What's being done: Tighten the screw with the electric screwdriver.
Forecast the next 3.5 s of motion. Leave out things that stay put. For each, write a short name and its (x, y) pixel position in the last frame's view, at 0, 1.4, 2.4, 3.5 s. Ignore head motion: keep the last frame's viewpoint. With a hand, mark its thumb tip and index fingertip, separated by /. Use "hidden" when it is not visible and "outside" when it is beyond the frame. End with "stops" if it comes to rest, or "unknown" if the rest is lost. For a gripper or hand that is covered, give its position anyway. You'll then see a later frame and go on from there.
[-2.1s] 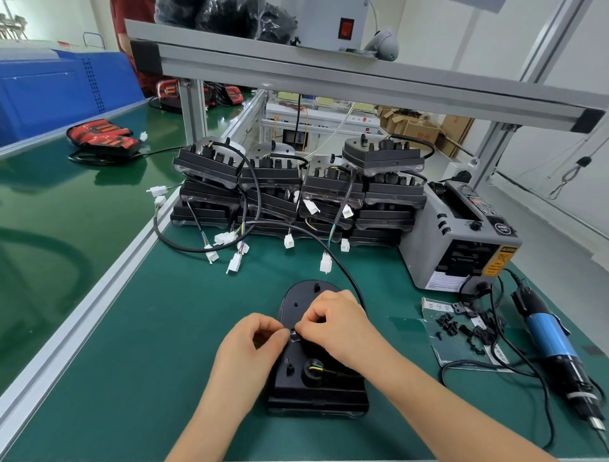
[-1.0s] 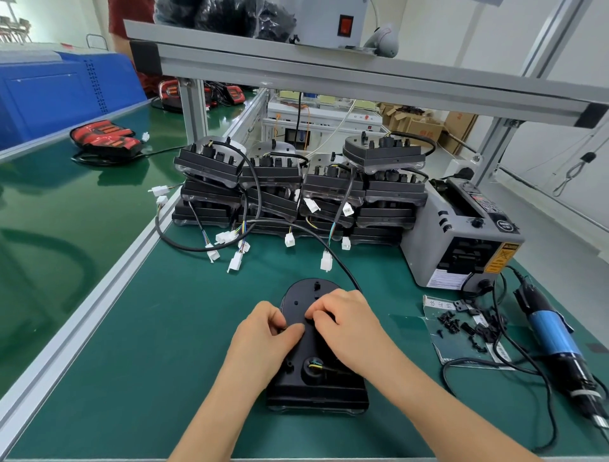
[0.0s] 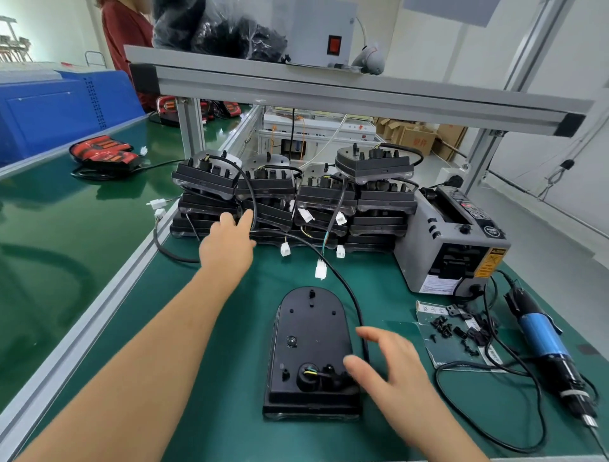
left hand: (253, 238)/(247, 211) (237, 236)/(243, 230) (235, 202)/(251, 205) (299, 373)/(310, 363)
right hand: (342, 361)/(350, 330) (324, 382)/(311, 350) (321, 426)/(321, 362) (333, 385)/(329, 351)

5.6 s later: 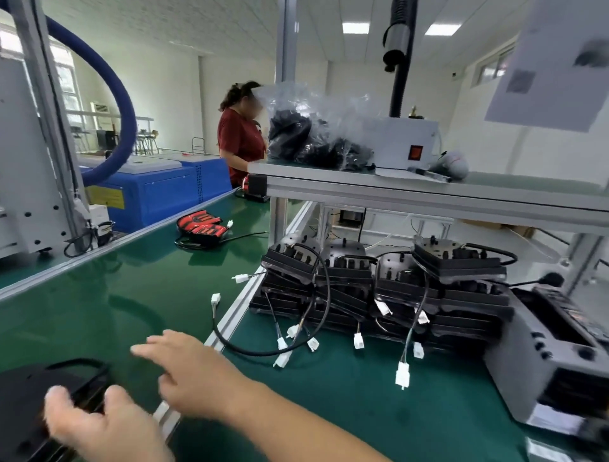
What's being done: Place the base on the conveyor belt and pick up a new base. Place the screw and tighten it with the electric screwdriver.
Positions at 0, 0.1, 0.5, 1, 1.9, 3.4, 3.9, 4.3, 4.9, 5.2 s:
black plastic base with cable: (459, 261) (459, 261) (459, 261) (456, 262) (436, 274) outside outside outside outside outside

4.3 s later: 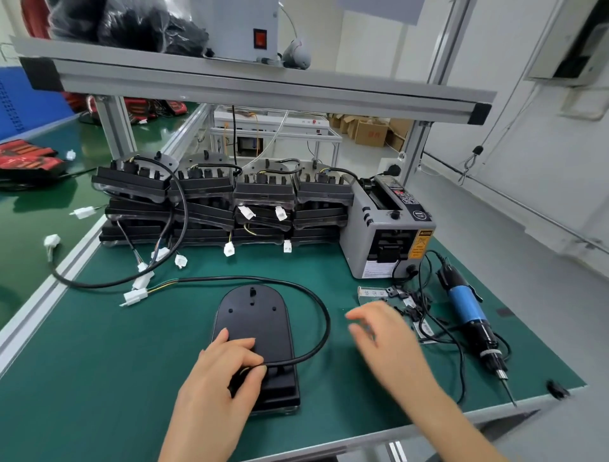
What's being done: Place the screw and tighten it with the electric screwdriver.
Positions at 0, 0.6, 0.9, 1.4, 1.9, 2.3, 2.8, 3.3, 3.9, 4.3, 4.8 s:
small black cable clamp: hidden hidden (314, 323) (285, 346) (277, 360) (271, 371) (269, 368) stops
left hand: (260, 377)/(265, 376) (263, 375)/(267, 379) (270, 363)/(276, 359) (278, 359)/(275, 357) (278, 367)/(275, 379) (263, 369)/(265, 365) (260, 362)/(261, 372) (261, 365)/(262, 375) (262, 375)/(274, 366) (269, 364)/(268, 366) (264, 366)/(264, 370)
right hand: (351, 325)/(345, 318) (389, 292)/(390, 294) (317, 327)/(312, 321) (288, 355)/(282, 344) (283, 372)/(281, 373) (276, 379)/(272, 372) (269, 378)/(269, 381) (265, 370)/(276, 364) (261, 363)/(274, 365) (310, 336)/(310, 341) (373, 312)/(379, 321)

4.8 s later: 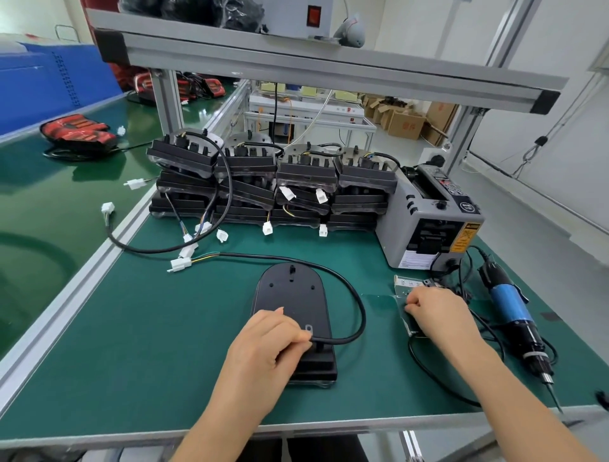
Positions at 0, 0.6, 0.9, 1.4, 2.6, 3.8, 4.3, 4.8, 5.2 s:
small black cable clamp: (313, 339) (312, 338) (312, 336) (313, 337) (308, 338) (307, 338) (300, 344) stops
small black screw: hidden (320, 310) (308, 325) (308, 327) (308, 330) (306, 333) (301, 338) stops
left hand: (305, 339)/(304, 342) (305, 342)/(307, 339) (306, 341)/(308, 339) (305, 337)/(305, 340) (308, 347)/(302, 331) (312, 343)/(313, 341) (290, 350)/(293, 352) (290, 347)/(293, 340) (294, 347)/(293, 350)
right hand: (409, 301)/(414, 312) (323, 314)/(314, 306) (310, 326)/(305, 320) (308, 325)/(306, 326) (310, 334)/(311, 326) (302, 331)/(312, 332) (300, 337)/(304, 337) (296, 335)/(304, 335) (296, 337)/(309, 337)

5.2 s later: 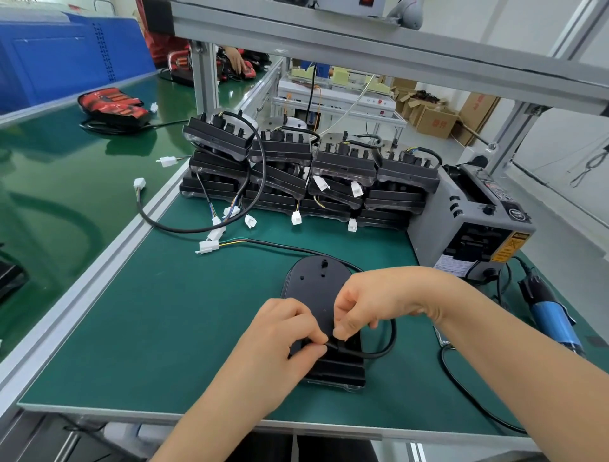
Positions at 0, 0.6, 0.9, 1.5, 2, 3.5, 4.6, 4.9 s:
blue and black electric screwdriver: (557, 329) (557, 329) (557, 329) (557, 329) (557, 329) (552, 340) (529, 258) (451, 232)
left hand: (324, 346)/(324, 349) (322, 347)/(324, 350) (325, 349)/(324, 350) (311, 355)/(325, 357) (306, 359)/(327, 353) (314, 360)/(327, 358) stops
right hand: (327, 335)/(340, 336) (326, 334)/(336, 334) (321, 333)/(332, 331) (322, 332)/(333, 330) (325, 333)/(330, 330) (514, 321)/(555, 304) (530, 197)/(512, 212) (442, 173)/(449, 178)

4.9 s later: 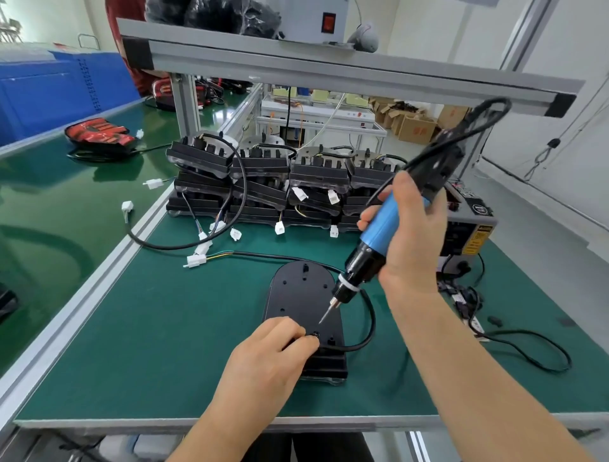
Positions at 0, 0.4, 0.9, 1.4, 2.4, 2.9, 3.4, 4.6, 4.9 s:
blue and black electric screwdriver: (390, 222) (365, 222) (363, 224) (357, 225) (344, 224) (337, 226) (343, 217) stops
left hand: (298, 359)/(310, 349) (296, 357)/(311, 348) (296, 355)/(309, 346) (296, 349)/(309, 343) (301, 349)/(311, 343) (305, 341)/(308, 345) (301, 345)/(309, 346) (294, 352)/(308, 348) (294, 352)/(306, 349)
right hand: (393, 175)/(400, 179) (362, 178)/(372, 181) (363, 180)/(370, 180) (354, 183)/(354, 181) (329, 182)/(337, 182) (318, 186)/(331, 189) (387, 167)/(320, 183) (376, 154)/(325, 184) (387, 161)/(325, 179)

